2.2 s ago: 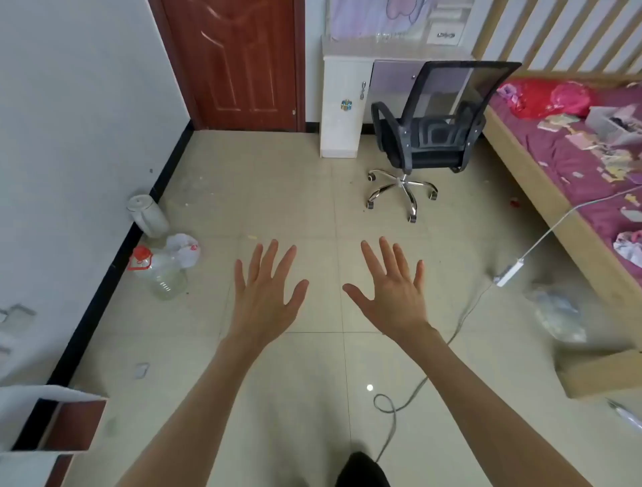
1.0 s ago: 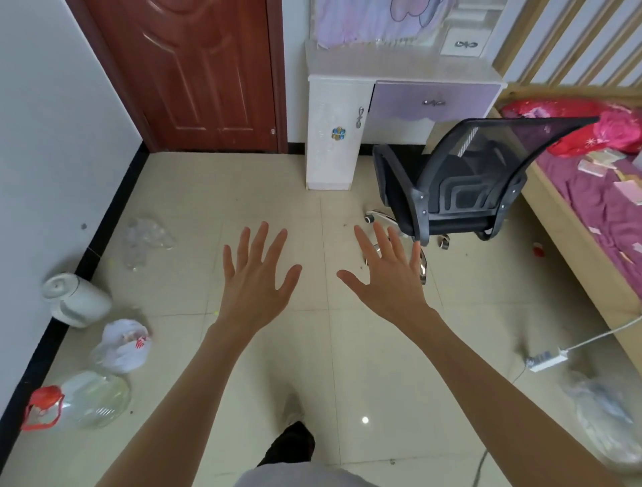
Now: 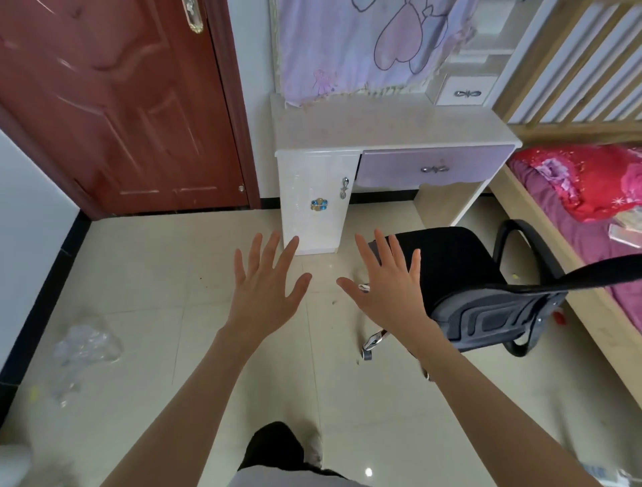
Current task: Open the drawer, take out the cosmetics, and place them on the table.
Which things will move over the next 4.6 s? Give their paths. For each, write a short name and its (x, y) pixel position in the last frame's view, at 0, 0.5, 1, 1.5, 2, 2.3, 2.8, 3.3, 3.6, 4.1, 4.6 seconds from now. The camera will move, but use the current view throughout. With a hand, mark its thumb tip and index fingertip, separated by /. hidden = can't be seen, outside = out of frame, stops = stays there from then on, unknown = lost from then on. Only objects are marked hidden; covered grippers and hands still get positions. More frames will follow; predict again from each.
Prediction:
lilac-fronted desk drawer: (433, 167) (433, 167) (433, 167) (433, 167) (445, 163) (443, 164) (434, 172) (432, 181) (431, 184) (430, 190) (433, 190)
left hand: (306, 273)/(292, 233) (321, 169)/(316, 147) (355, 133)/(356, 128) (401, 139)/(406, 130) (405, 143)/(407, 140) (405, 143)/(406, 141) (406, 142)/(409, 136) (407, 141)/(410, 137) (406, 142)/(409, 138) (407, 141)/(409, 137) (404, 145)/(409, 142)
right hand: (339, 276)/(360, 230) (344, 170)/(363, 146) (372, 139)/(392, 124) (417, 151)/(432, 147) (440, 170)/(433, 167) (442, 165)/(435, 165) (450, 159)/(436, 173) (457, 169)/(441, 183) (457, 172)/(439, 185) (454, 180)/(442, 190) (444, 172)/(445, 174)

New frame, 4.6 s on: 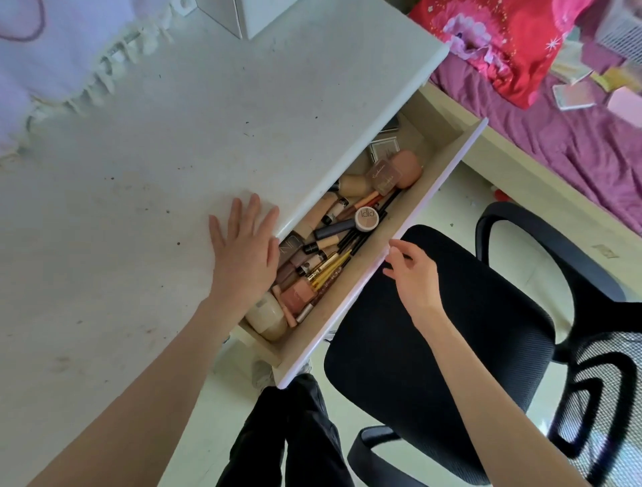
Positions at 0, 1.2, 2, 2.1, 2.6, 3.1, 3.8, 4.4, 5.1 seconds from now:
small round white-rimmed compact: (366, 219) (358, 232) (340, 198) (327, 187) (265, 125) (265, 125) (224, 166) outside outside
bunch of gold and beige makeup tubes: (317, 257) (323, 265) (295, 234) (269, 218) (201, 109) (242, 46) stops
left hand: (273, 236)/(273, 207) (316, 266)/(314, 255) (308, 217)/(310, 221) (276, 196)/(281, 203) (198, 94)/(183, 99) (215, 60)/(180, 44) (167, 216)/(155, 186) outside outside
right hand: (392, 248)/(389, 237) (354, 228)/(353, 219) (336, 192)/(340, 182) (319, 181)/(324, 168) (264, 123)/(273, 107) (262, 123)/(274, 112) (221, 161)/(229, 146) outside (86, 290)/(77, 255)

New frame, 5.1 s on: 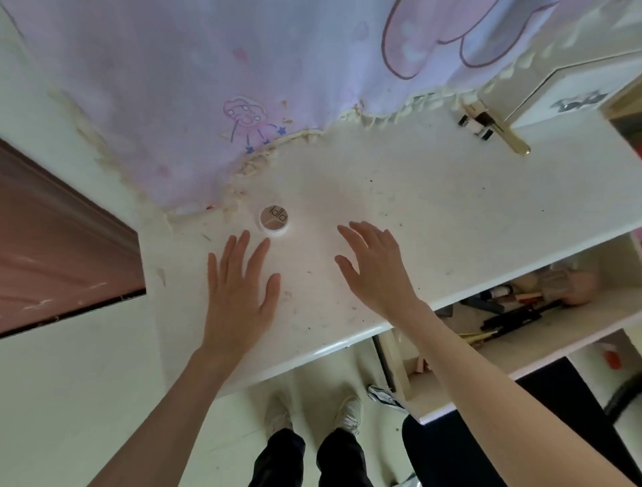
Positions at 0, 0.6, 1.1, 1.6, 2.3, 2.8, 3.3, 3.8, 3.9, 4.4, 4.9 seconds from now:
cream oval bottle with silver cap: hidden hidden (402, 352) (414, 358) (480, 336) (437, 239) (417, 180) (393, 148) (388, 140) (369, 134) (372, 137)
square foundation bottle with black cap: (451, 310) (451, 310) (435, 308) (442, 308) (538, 320) (494, 194) (492, 130) (466, 124) (456, 126) (402, 130) (395, 135)
dusty pink lip gloss tube: (441, 322) (441, 322) (441, 322) (437, 321) (519, 334) (471, 212) (468, 148) (476, 144) stops
left hand: (275, 272)/(265, 240) (432, 354)/(437, 329) (411, 358)/(413, 348) (414, 352)/(422, 326) (477, 326)/(471, 308) (435, 237)/(418, 228) (411, 176)/(403, 169) (397, 157)/(383, 156) (393, 154)/(380, 146) (374, 153)/(358, 139) (378, 199)/(360, 173)
right hand: (340, 254)/(342, 225) (476, 332)/(470, 314) (441, 325)/(436, 291) (436, 335)/(444, 300) (526, 358)/(530, 337) (480, 225)/(501, 210) (475, 147)/(505, 142) (460, 130)/(460, 134) (446, 131)/(448, 136) (398, 148)/(402, 125) (418, 205)/(428, 179)

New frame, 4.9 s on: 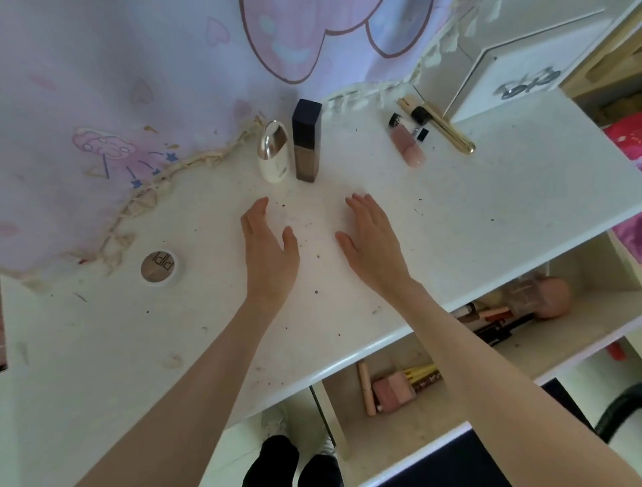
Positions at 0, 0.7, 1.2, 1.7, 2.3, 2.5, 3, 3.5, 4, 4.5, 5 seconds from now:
pink square blush compact: (393, 391) (393, 391) (395, 393) (380, 392) (375, 400) (381, 398) (367, 399) (377, 389) (352, 286) (334, 253) (326, 259)
bunch of yellow brushes and brown pencil: (422, 376) (422, 376) (418, 382) (403, 394) (404, 400) (400, 404) (395, 400) (406, 395) (453, 242) (400, 159) (408, 175)
left hand: (286, 229)/(263, 200) (379, 421)/(395, 396) (393, 400)/(384, 375) (366, 387)/(369, 375) (360, 397)/(362, 381) (364, 394)/(368, 377) (352, 397)/(354, 380) (360, 382)/(364, 369) (338, 281)/(334, 265) (329, 255)/(314, 240) (319, 258)/(316, 251)
right hand: (339, 229)/(350, 196) (440, 379)/(425, 357) (428, 384)/(425, 374) (416, 401)/(419, 400) (421, 402)/(422, 406) (421, 400)/(423, 404) (419, 402)/(413, 392) (415, 410)/(430, 423) (446, 267)/(445, 273) (418, 177)/(423, 156) (355, 268)/(363, 238)

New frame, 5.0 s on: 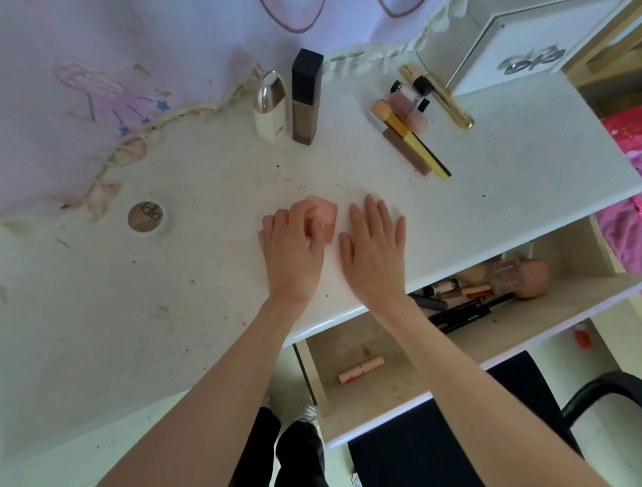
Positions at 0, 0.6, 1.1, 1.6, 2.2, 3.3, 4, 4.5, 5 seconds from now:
pink square blush compact: (318, 219) (202, 236) (195, 235) stops
bunch of black makeup pencils: (463, 314) (463, 314) (463, 314) (463, 314) (452, 319) (437, 334) (479, 308) (431, 166) (394, 141)
white stick and navy tube pair: (433, 296) (433, 296) (433, 296) (433, 296) (450, 290) (408, 315) (440, 283) (343, 218) (339, 204)
left hand: (311, 220)/(308, 213) (217, 257)/(199, 238) (209, 269)/(200, 236) (395, 368)/(408, 359) (421, 313)/(450, 284) (405, 324)/(397, 319) (440, 281)/(442, 288) (342, 222)/(335, 209) (339, 205)/(335, 195)
right hand: (346, 233)/(356, 205) (312, 263)/(334, 226) (310, 261)/(331, 224) (439, 335)/(436, 311) (473, 308)/(461, 296) (452, 335)/(455, 339) (476, 313)/(481, 327) (439, 184)/(438, 179) (409, 152)/(409, 120)

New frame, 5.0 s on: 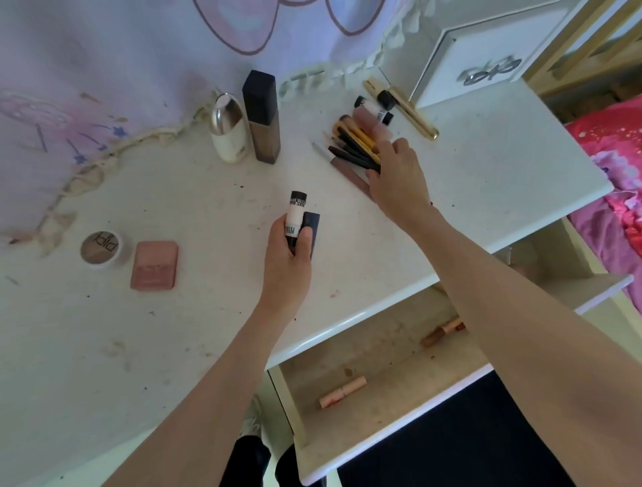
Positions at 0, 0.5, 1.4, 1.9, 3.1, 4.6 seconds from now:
bunch of black makeup pencils: (359, 156) (358, 163) (380, 155) stops
white stick and navy tube pair: (302, 223) (299, 224) (335, 180) (355, 172) (361, 174) (361, 174)
small beige foundation bottle: (452, 282) (452, 282) (452, 282) (452, 282) hidden (505, 309)
clear pink square compact: (486, 286) (486, 286) (486, 286) (486, 286) (486, 286) (543, 293)
left hand: (304, 224)/(299, 213) (302, 225)/(301, 216) (339, 171)/(324, 172) (361, 176)/(341, 156) (383, 286)/(375, 250) (508, 323)/(485, 296)
right hand: (374, 166)/(372, 134) (353, 186)/(350, 155) (405, 226)/(430, 195) (406, 225)/(431, 194) (425, 274)/(436, 241) (557, 279)/(555, 269)

